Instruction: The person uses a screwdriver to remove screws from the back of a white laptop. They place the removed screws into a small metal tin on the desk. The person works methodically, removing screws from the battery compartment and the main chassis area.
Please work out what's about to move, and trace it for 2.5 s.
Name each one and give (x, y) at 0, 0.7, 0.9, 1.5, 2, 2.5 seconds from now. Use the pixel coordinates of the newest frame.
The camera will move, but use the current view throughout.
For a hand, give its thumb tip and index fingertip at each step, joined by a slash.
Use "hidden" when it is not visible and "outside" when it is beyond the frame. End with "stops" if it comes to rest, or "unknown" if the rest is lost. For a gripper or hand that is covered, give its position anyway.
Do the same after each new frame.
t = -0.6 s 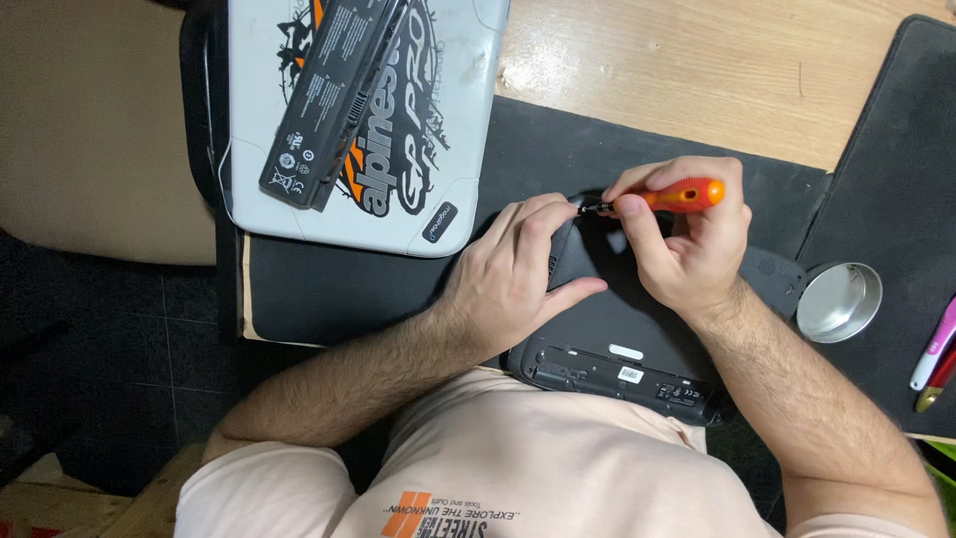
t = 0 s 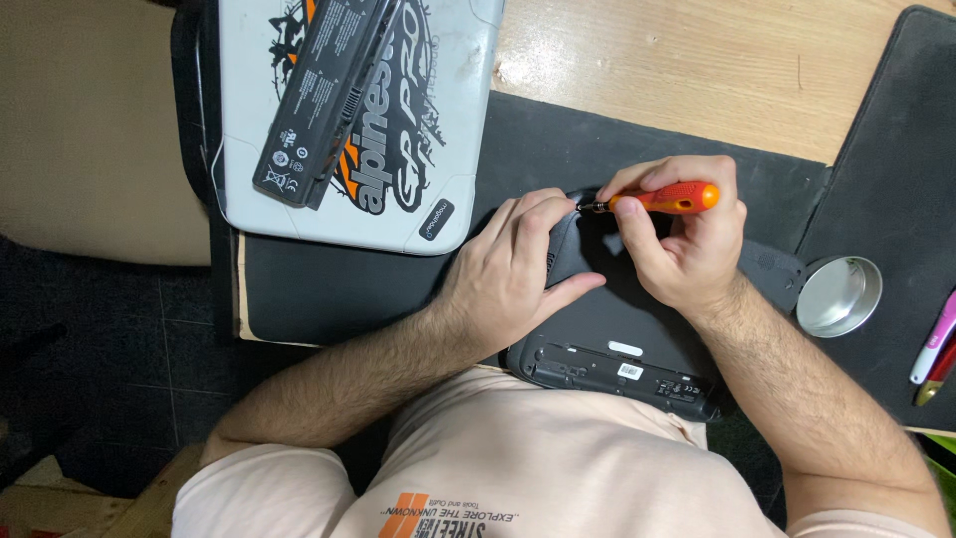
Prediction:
orange-handled screwdriver: (657, 200) (641, 210) (597, 210) hidden hidden hidden
left hand: (607, 277)/(569, 201) (605, 274)/(570, 202) (602, 272)/(567, 202) (616, 253)/(586, 191) (613, 231)/(612, 192) (592, 210)/(592, 193)
right hand: (624, 194)/(659, 184) (596, 200)/(632, 198) (591, 205)/(621, 207) (596, 212)/(695, 231) (597, 216)/(615, 216) (624, 180)/(639, 197)

